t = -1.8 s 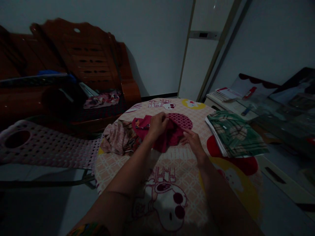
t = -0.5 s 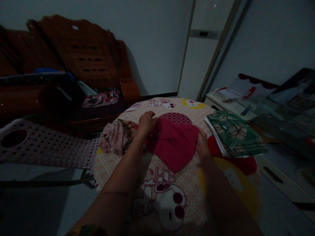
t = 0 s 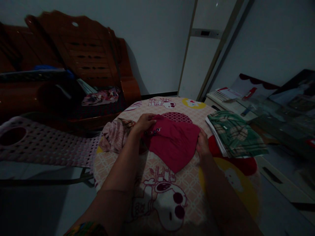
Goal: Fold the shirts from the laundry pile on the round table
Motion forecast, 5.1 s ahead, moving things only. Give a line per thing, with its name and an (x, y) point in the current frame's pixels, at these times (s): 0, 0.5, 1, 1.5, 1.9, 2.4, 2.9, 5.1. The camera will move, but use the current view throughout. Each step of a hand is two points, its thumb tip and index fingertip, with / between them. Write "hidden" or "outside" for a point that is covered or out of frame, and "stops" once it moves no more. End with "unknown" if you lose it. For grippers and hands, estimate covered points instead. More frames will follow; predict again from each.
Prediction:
magenta shirt: (173, 140) (171, 138) (165, 140) (166, 140) (165, 140) (167, 139) (170, 138) (168, 130)
left hand: (156, 121)/(158, 117) (146, 114)/(148, 114) (150, 117)/(150, 120) (161, 123)/(160, 125) (154, 118)/(154, 120) (157, 116)/(156, 118) (157, 114)/(157, 111) (151, 107)/(156, 109)
right hand: (195, 131)/(194, 125) (200, 129)/(197, 124) (185, 148)/(181, 148) (181, 150)/(176, 151) (184, 134)/(183, 129) (188, 131)/(188, 131) (194, 129)/(195, 127) (186, 134)/(185, 130)

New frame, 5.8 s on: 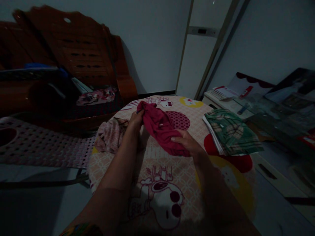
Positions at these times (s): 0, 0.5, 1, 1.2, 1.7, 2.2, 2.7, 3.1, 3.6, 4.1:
magenta shirt: (161, 128) (153, 149) (153, 149) (153, 149) (158, 141) (161, 132) (155, 136) (157, 137) (159, 140) (156, 140)
left hand: (147, 110)/(148, 111) (140, 118)/(141, 118) unknown
right hand: (171, 139)/(168, 134) (168, 136)/(167, 137) (170, 126)/(172, 127) (163, 122)/(166, 123) (192, 111)/(194, 114) (188, 100)/(186, 96) (172, 133)/(174, 135) (184, 140)/(186, 140) (176, 149)/(177, 152) (168, 140)/(162, 137)

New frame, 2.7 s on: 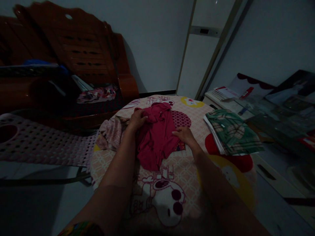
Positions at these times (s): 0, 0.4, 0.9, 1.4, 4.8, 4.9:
magenta shirt: (157, 135) (158, 136) (160, 139) (157, 139) (173, 132) (173, 131)
left hand: (147, 118)/(147, 113) (148, 122)/(149, 118) (148, 122)/(149, 118) (148, 122)/(149, 118) (155, 99)/(155, 97) (158, 103)/(156, 96)
right hand: (174, 133)/(176, 134) (186, 140)/(188, 139) (178, 148)/(178, 151) (169, 139)/(163, 137) unknown

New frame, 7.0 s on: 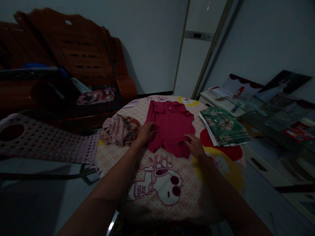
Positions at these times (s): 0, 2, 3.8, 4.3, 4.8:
magenta shirt: (170, 127) (167, 137) stops
left hand: (154, 131)/(157, 126) (122, 132)/(119, 134) (165, 162)/(166, 159) (165, 149)/(166, 150) (167, 165)/(170, 162)
right hand: (185, 142)/(182, 136) (218, 149)/(215, 151) (224, 202)/(206, 193) (182, 161)/(180, 162) (178, 160)/(177, 160)

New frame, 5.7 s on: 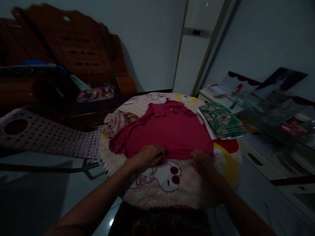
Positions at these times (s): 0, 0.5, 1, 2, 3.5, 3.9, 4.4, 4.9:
magenta shirt: (166, 130) (166, 131) (166, 133) (167, 134) (168, 139) (167, 140) (171, 142) (168, 140)
left hand: (160, 156)/(162, 157) (145, 156)/(151, 155) (139, 157)/(139, 161) (151, 165)/(153, 166) (157, 102)/(154, 98) (166, 118)/(166, 113) (164, 117)/(160, 111) (157, 110)/(157, 105)
right hand: (195, 158)/(190, 158) (197, 162)/(192, 162) (199, 165)/(196, 167) (208, 162)/(202, 163) (177, 125)/(176, 124) (172, 123)/(171, 120) (183, 107)/(186, 103) (172, 121)/(172, 118)

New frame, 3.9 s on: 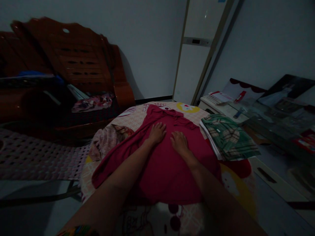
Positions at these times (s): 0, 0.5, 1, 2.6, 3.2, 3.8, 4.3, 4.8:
magenta shirt: (166, 157) (171, 158) (168, 158) hidden (165, 152) (159, 157) (163, 155) (162, 155)
left hand: (166, 132)/(166, 125) (163, 130)/(159, 123) (156, 123)/(155, 117) unknown
right hand: (172, 138)/(171, 134) (185, 119)/(187, 113) (172, 135)/(172, 131) (174, 136)/(171, 133) (158, 164)/(153, 163) (149, 178)/(144, 177) (144, 194)/(139, 196) (142, 194)/(140, 193)

